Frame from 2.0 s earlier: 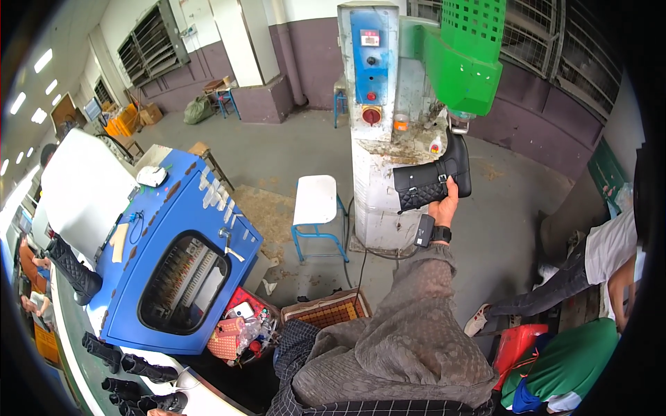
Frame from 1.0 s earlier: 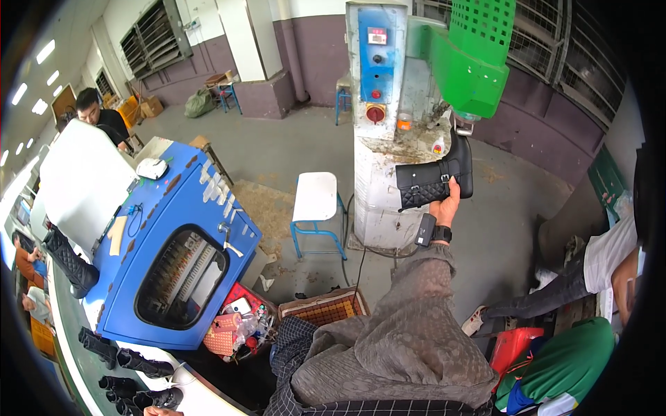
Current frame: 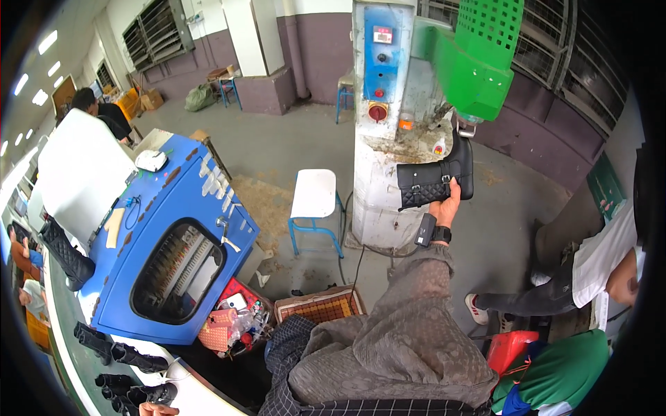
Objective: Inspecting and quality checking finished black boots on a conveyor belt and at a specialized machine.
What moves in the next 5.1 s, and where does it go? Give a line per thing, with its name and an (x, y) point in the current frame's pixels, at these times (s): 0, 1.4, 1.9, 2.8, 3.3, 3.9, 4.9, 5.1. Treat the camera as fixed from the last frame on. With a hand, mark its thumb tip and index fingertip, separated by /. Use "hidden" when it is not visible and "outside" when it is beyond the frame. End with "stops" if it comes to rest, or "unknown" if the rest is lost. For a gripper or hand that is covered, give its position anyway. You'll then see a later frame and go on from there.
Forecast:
black buckled boot: (438, 178) (202, 395) (185, 378) (183, 396) (190, 388) (186, 391) outside outside
left hand: (159, 412)/(161, 409) outside (215, 384)/(200, 399) (205, 397)/(202, 398) (209, 396)/(205, 395) (208, 396)/(204, 395) outside outside
right hand: (450, 178)/(450, 170) (219, 392)/(206, 395) (202, 381)/(195, 382) (188, 394)/(181, 391) (202, 388)/(194, 382) (199, 392)/(189, 386) outside outside

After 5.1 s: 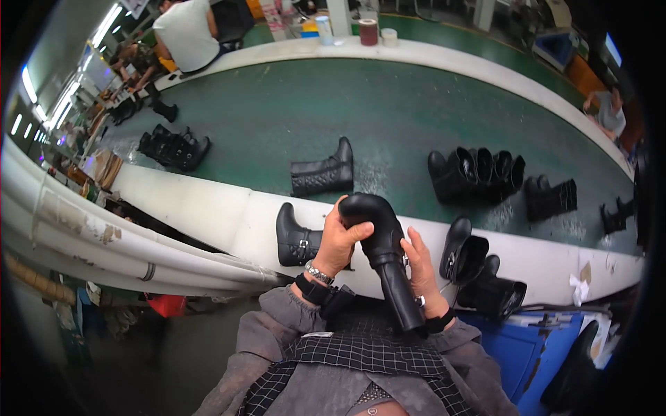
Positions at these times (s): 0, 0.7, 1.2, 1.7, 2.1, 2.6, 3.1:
black buckled boot: (383, 250) (364, 238) (352, 225) (361, 238) (403, 229) (416, 202) (398, 204)
black buckled boot: (298, 239) (298, 239) (298, 239) (298, 239) (318, 248) (317, 205) (340, 202)
left hand: (371, 226)/(367, 203) (356, 219)/(364, 194) (338, 198)/(348, 183) (343, 187)/(354, 188) (300, 231)/(287, 235) (299, 228)/(309, 228) (320, 225)/(330, 225)
right hand: (391, 272)/(403, 242) (386, 233)/(373, 199) (358, 228)/(354, 202) (364, 233)/(365, 214) (427, 222)/(412, 220) (433, 228)/(419, 223) (416, 230)/(403, 227)

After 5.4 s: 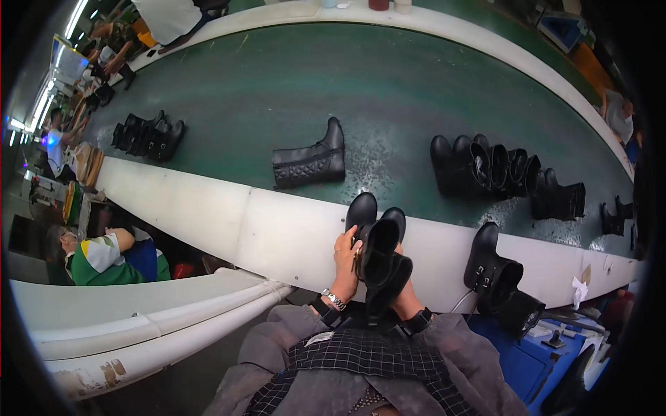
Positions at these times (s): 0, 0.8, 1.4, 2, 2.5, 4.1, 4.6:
black buckled boot: (389, 272) (397, 148) stops
black buckled boot: (370, 237) (363, 143) stops
black buckled boot: (312, 160) (305, 159) (337, 201) (379, 258) (358, 244) (346, 256) (361, 269)
black buckled boot: (456, 167) (456, 167) (456, 167) (456, 167) (455, 164) (422, 263) (431, 265)
left hand: (360, 243)/(356, 227) (274, 166)/(254, 171) (326, 195)/(318, 199) (371, 304)/(376, 271) (369, 261)/(365, 250) (349, 274)/(359, 266) (351, 253)/(347, 248)
right hand: (384, 253)/(388, 234) (427, 208)/(416, 210) (368, 280)/(402, 228) (403, 296)/(393, 269) (450, 169)/(454, 172) (432, 284)/(421, 276) (441, 268)/(427, 262)

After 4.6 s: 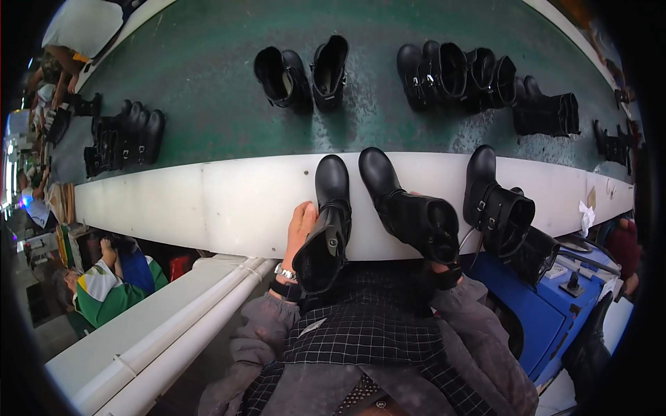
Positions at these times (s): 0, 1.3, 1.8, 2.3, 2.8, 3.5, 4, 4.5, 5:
black buckled boot: (326, 227) (352, 234) (340, 243) (343, 235) (311, 214) (322, 212) (320, 205) (323, 198) (315, 220)
black buckled boot: (408, 208) (394, 227) (380, 237) (411, 212) (399, 184) (396, 188) (395, 187) (400, 184) (378, 188)
left hand: (313, 210)/(311, 203) (342, 209)/(334, 179) (334, 215)/(349, 184) (319, 190)/(336, 186) (301, 222)/(308, 210) (309, 222)/(319, 214) (308, 222)/(320, 213) (310, 221)/(317, 208) (312, 222)/(333, 205)
right hand: (424, 208)/(406, 202) (397, 237)/(394, 184) (385, 249)/(386, 181) (413, 188)/(396, 188) (420, 203)/(406, 197) (415, 207)/(400, 204) (414, 207)/(398, 204) (416, 210)/(400, 205) (404, 200)/(378, 193)

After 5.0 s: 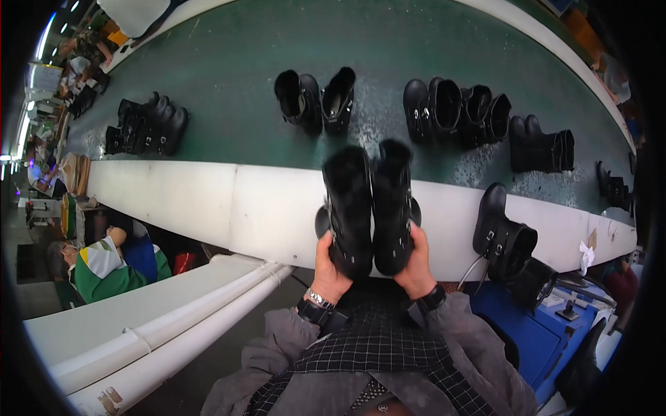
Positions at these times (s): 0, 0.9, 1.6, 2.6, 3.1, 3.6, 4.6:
black buckled boot: (347, 213) (348, 209) (346, 205) (288, 237) (309, 250) stops
black buckled boot: (394, 208) (412, 205) (410, 207) (464, 241) (467, 242) (466, 241) (475, 246)
black buckled boot: (431, 109) (431, 109) (431, 109) (431, 109) (431, 109) (421, 118) (446, 260)
left hand: (331, 233)/(351, 221) (329, 229)/(337, 223) (330, 233)/(338, 225) (281, 245)/(297, 235) (395, 201)/(386, 193) (375, 115)/(379, 116) (392, 271)/(396, 238)
right hand: (415, 224)/(393, 216) (425, 229)/(410, 223) (422, 233)/(408, 227) (468, 253)/(448, 240) (466, 253)/(449, 242) (471, 263)/(454, 251) (439, 222)/(410, 219)

